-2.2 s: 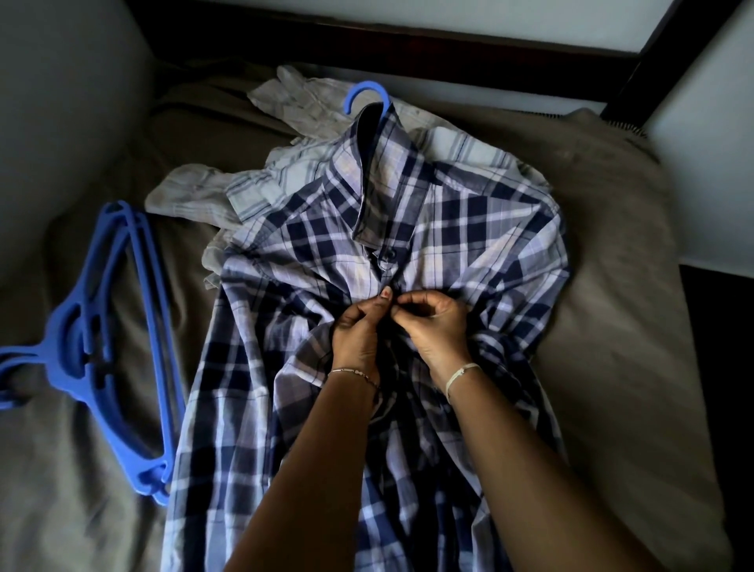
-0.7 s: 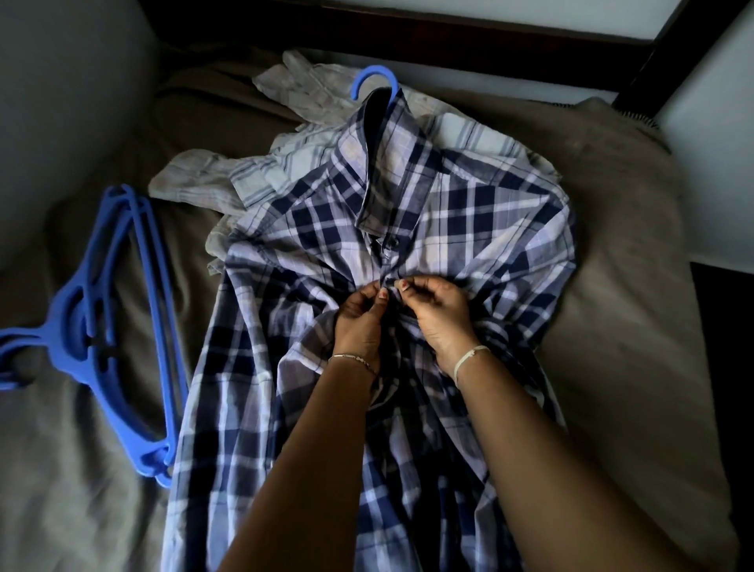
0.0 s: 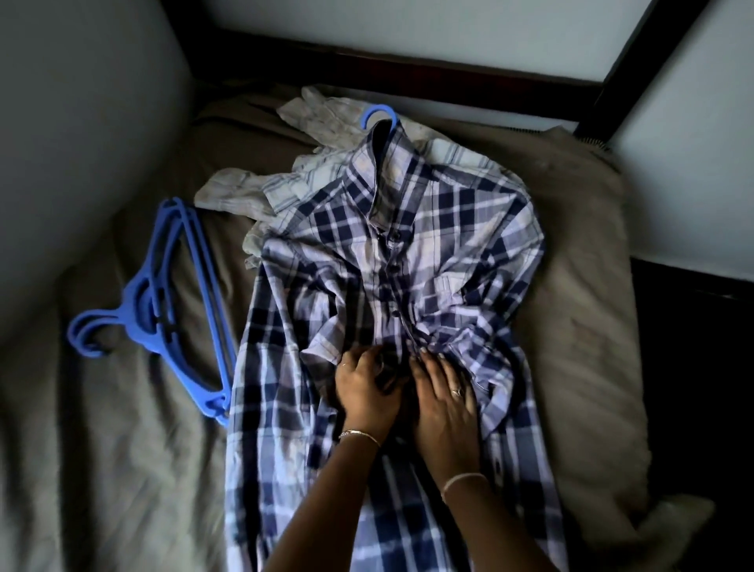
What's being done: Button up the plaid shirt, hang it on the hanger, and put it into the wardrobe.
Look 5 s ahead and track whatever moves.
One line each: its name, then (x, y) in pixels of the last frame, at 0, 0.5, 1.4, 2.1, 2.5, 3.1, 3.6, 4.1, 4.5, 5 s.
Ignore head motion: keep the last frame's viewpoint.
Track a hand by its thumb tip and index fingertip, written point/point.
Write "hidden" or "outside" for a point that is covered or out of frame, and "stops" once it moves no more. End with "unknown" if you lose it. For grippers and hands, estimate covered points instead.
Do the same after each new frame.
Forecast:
blue and white plaid shirt: (386, 336) (386, 350) (391, 359) (391, 353) (389, 336) (397, 337) (396, 343) (404, 350) stops
left hand: (407, 374)/(385, 358) (387, 370)/(385, 354) (404, 379)/(406, 378) (386, 339)/(387, 329) (382, 323)/(380, 304) (402, 320)/(387, 320) (381, 330)/(381, 323) (404, 338)/(390, 330) (395, 343)/(387, 346) (399, 331)/(393, 326)
right hand: (421, 393)/(417, 362) (441, 379)/(437, 331) (422, 415)/(426, 394) (416, 356)/(411, 342) (395, 335)/(405, 310) (416, 317)/(419, 323) (423, 328)/(421, 330) (420, 331)/(420, 330) stops

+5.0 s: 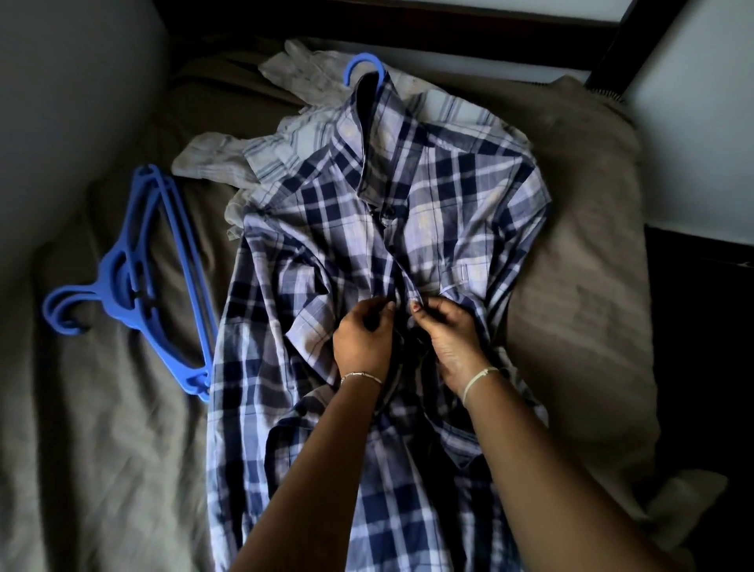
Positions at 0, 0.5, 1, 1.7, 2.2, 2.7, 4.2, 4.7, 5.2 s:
blue and white plaid shirt: (398, 321) (398, 321) (395, 315) (391, 309) (389, 308) (389, 311) (383, 335) stops
left hand: (390, 303)/(385, 298) (398, 311)/(391, 306) (396, 313)/(398, 311) (402, 307)/(400, 314) (393, 311)/(397, 314) (392, 309)/(395, 312) (390, 369)/(388, 362) (395, 373)/(395, 367) (403, 379)/(401, 375)
right hand: (410, 305)/(410, 306) (403, 309)/(405, 311) (409, 298)/(406, 313) (395, 314)/(397, 307) (397, 310)/(397, 308) (396, 312)/(397, 306) (410, 375)/(412, 374) (410, 371)/(413, 369) (412, 374)/(413, 377)

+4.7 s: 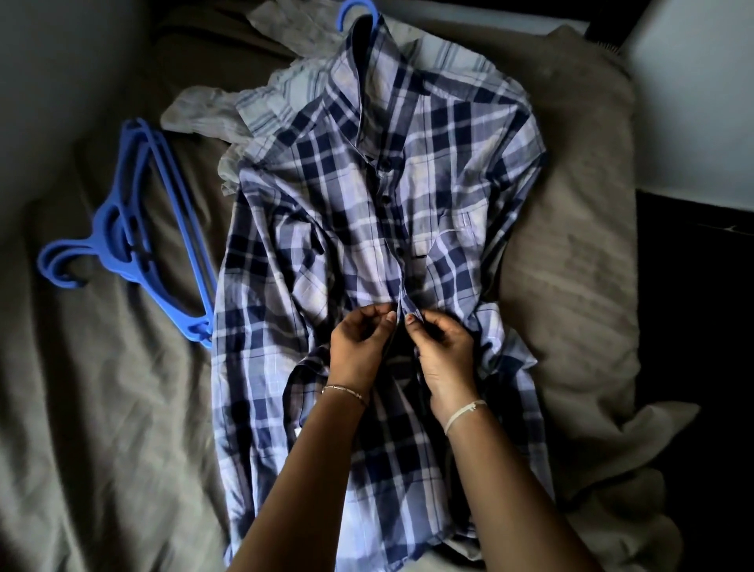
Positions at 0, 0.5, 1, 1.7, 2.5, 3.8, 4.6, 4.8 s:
left hand: (392, 320)/(392, 314) (400, 325)/(397, 320) (396, 324)/(396, 324) (400, 331)/(402, 329) (400, 329)/(402, 329) (396, 327)/(394, 335) stops
right hand: (407, 317)/(409, 314) (408, 320)/(409, 321) (414, 316)/(414, 318) (413, 327)/(415, 323) (406, 333)/(408, 328) (402, 334)/(403, 327) stops

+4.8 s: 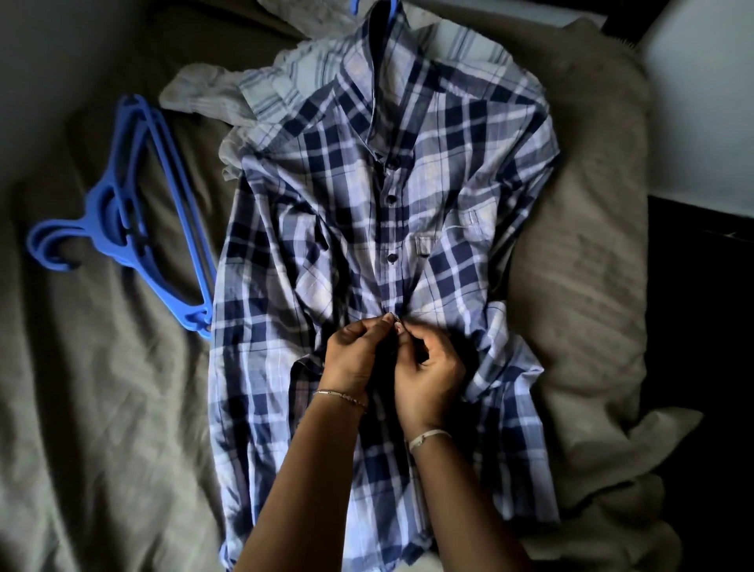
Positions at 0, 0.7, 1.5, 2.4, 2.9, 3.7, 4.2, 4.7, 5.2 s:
right hand: (406, 325)/(402, 323) (393, 330)/(395, 310) (409, 319)/(414, 316) (413, 326)/(411, 322) (408, 326)/(406, 321) (401, 330)/(403, 321) (401, 329)/(401, 327) (406, 323)/(404, 325) (387, 316)/(391, 307)

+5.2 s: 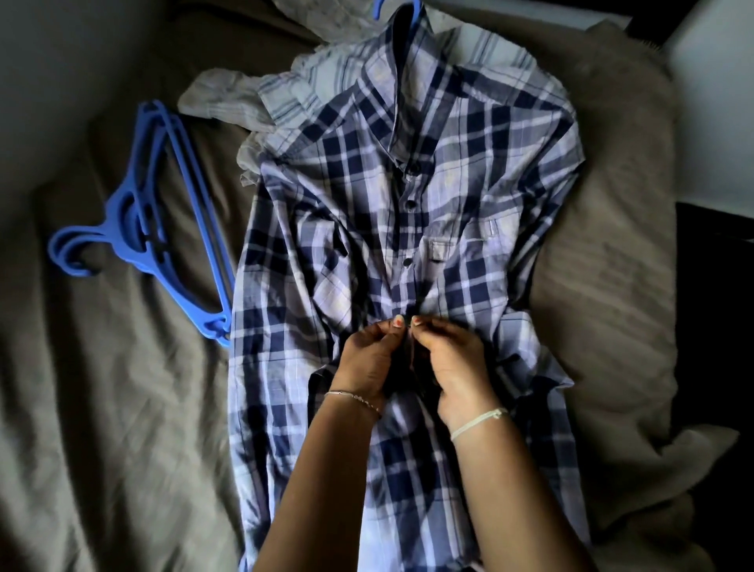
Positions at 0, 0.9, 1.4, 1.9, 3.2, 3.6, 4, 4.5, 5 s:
blue and white plaid shirt: (397, 283) (399, 324) (386, 329) (361, 357) (297, 464) (361, 385) (382, 368) (392, 358) (423, 410)
left hand: (405, 327)/(413, 330) (424, 385)/(422, 372) (308, 439)/(270, 407) (141, 378)/(145, 376) outside outside/(344, 548) (487, 571)/(474, 568) (513, 541)/(503, 547) outside
right hand: (407, 326)/(412, 317) (412, 407)/(391, 402) (346, 457)/(370, 440) (315, 424)/(305, 406) (310, 488)/(200, 538) (332, 532)/(317, 541) (500, 508)/(519, 467) (518, 540)/(492, 489) outside

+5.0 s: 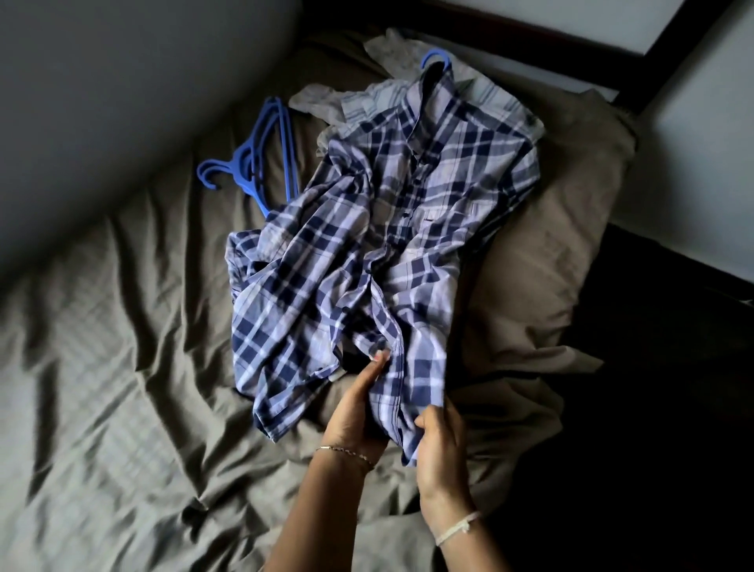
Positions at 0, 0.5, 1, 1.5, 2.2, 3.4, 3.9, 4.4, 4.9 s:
blue and white plaid shirt: (379, 242) (376, 243) (375, 252) (381, 259) (383, 260) (381, 265) (378, 265) stops
left hand: (390, 359)/(410, 356) (378, 397)/(395, 415) (384, 426)/(399, 412) (354, 451)/(359, 440) (348, 382)/(350, 358) (380, 289)/(375, 282) (389, 290)/(391, 283) (385, 292)/(388, 291) (378, 301)/(379, 300)
right hand: (416, 404)/(420, 417) (390, 403)/(409, 368) (401, 371)/(430, 353) (435, 446)/(445, 412) (423, 424)/(430, 382) (384, 289)/(394, 289) (401, 293)/(407, 298) (403, 305)/(405, 297) (390, 307)/(389, 299)

